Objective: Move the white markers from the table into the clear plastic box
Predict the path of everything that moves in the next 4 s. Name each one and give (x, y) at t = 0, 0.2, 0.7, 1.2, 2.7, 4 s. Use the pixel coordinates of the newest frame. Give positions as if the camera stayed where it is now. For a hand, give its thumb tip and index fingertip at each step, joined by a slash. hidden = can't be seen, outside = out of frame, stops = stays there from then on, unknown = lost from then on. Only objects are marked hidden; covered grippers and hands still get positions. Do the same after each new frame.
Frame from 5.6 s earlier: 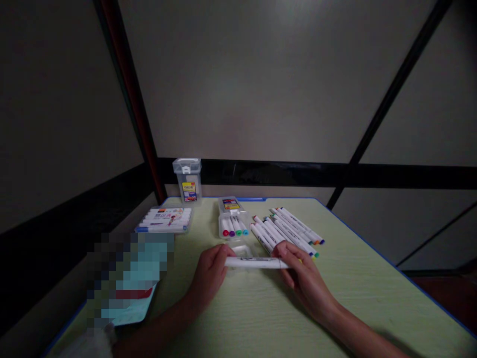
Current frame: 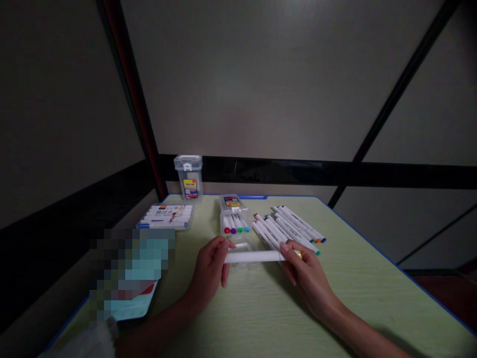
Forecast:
white marker with yellow ends: (259, 256) (259, 254) (260, 250) (261, 254) (263, 252) (252, 281)
left hand: (231, 239)/(234, 251) (235, 243)/(234, 251) (236, 248)/(234, 250) (235, 243)/(231, 258) (237, 249)/(229, 272) (241, 255)/(233, 264)
right hand: (280, 242)/(286, 265) (282, 240)/(288, 267) (284, 239)/(288, 265) (282, 241)/(285, 263) (286, 242)/(281, 245) (257, 300)/(256, 295)

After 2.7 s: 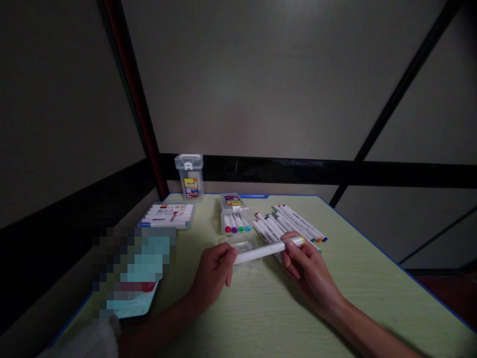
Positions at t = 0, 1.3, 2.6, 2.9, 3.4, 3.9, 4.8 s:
white marker with yellow ends: (264, 251) (253, 280) (253, 255) (253, 256) (256, 266) (266, 261) (269, 253)
left hand: (238, 248)/(230, 271) (241, 254)/(234, 263) (224, 236)/(225, 253) (224, 237)/(226, 253) (226, 235)/(226, 250) (225, 236)/(229, 249) (226, 237)/(231, 233)
right hand: (287, 241)/(282, 244) (257, 298)/(257, 294) (275, 252)/(280, 258) (276, 253)/(280, 260) (267, 276)/(262, 267) (277, 268)/(274, 267) (281, 260)/(277, 259)

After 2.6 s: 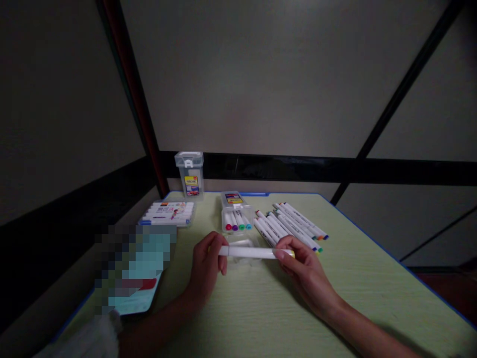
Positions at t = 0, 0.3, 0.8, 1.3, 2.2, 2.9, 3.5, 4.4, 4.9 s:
white marker with yellow ends: (253, 253) (254, 254) (257, 263) (267, 258) (269, 251) stops
left hand: (224, 234)/(225, 250) (224, 234)/(226, 251) (226, 232)/(226, 247) (225, 233)/(229, 246) (227, 234)/(231, 231) (231, 238)/(230, 235) stops
right hand: (275, 249)/(281, 256) (276, 250)/(280, 257) (268, 273)/(263, 264) (278, 265)/(275, 264) (282, 257)/(277, 256) (283, 257)/(279, 258) (284, 258)/(279, 259) (280, 257)/(277, 260) (279, 258)/(276, 260)

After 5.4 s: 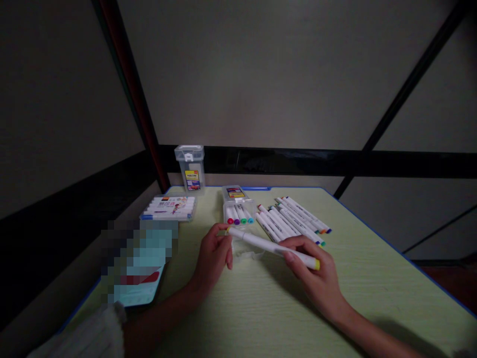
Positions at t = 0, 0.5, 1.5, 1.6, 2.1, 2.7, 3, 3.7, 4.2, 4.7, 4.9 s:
white marker with yellow ends: (271, 247) (271, 247) (275, 245) (274, 246) (269, 246) (268, 243) (263, 241) (262, 242) (259, 235) stops
left hand: (233, 235)/(232, 231) (234, 236)/(232, 231) (237, 233)/(233, 241) (240, 235)/(234, 247) (240, 234)/(234, 248) (226, 223)/(227, 227) (227, 224)/(228, 234) (223, 225)/(224, 229) (221, 224)/(222, 226) stops
right hand: (282, 251)/(280, 254) (282, 252)/(279, 255) (285, 250)/(282, 253) (285, 250)/(281, 254) (281, 250)/(276, 254) (283, 246)/(275, 252) (279, 245)/(276, 247) (291, 256)/(280, 248) (287, 244)/(277, 240) (287, 230)/(283, 241) (284, 231)/(281, 237)

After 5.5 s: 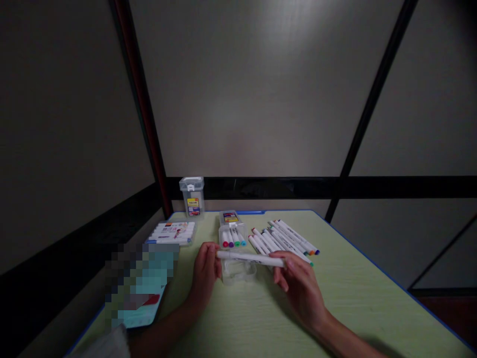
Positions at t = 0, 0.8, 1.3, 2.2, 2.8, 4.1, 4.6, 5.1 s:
white marker with yellow ends: (252, 259) (254, 246) (247, 244) (238, 231) stops
white marker with pink ends: (262, 252) (262, 252) (262, 252) (262, 252) (262, 252) (248, 255) (247, 252) (252, 265)
left hand: (215, 245)/(220, 251) (218, 246)/(222, 254) (221, 246)/(223, 256) (223, 248)/(223, 257) (223, 248)/(225, 257) (215, 246)/(223, 264) (220, 247)/(221, 259) (227, 252)/(229, 268)
right hand: (284, 259)/(271, 258) (263, 266)/(257, 257) (258, 260)/(258, 255) (260, 259)/(259, 261) (270, 267)/(276, 271) (270, 258)/(271, 268) (264, 250)/(264, 254) (278, 251)/(273, 270)

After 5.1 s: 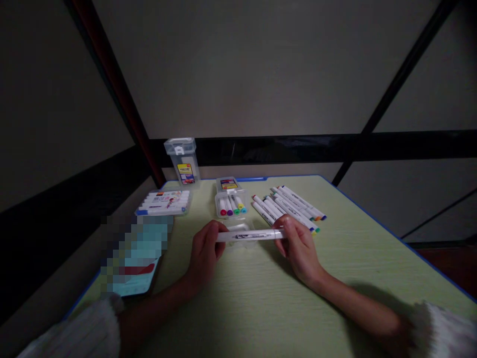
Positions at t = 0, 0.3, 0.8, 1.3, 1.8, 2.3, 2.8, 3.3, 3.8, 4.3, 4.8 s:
left hand: (223, 221)/(225, 237) (217, 219)/(226, 235) (218, 218)/(227, 235) (220, 219)/(228, 234) (221, 221)/(222, 221) (222, 221)/(220, 219) (215, 216)/(229, 229) (219, 218)/(224, 221) (217, 220)/(218, 217) (217, 220)/(218, 218) (217, 218)/(222, 223)
right hand: (283, 218)/(275, 237) (272, 224)/(272, 238) (269, 227)/(270, 232) (272, 225)/(272, 233) (270, 225)/(271, 233) (271, 225)/(271, 233) (270, 228)/(270, 238) (269, 227)/(268, 236) (268, 228)/(267, 233) (269, 225)/(268, 236) (266, 227)/(266, 238)

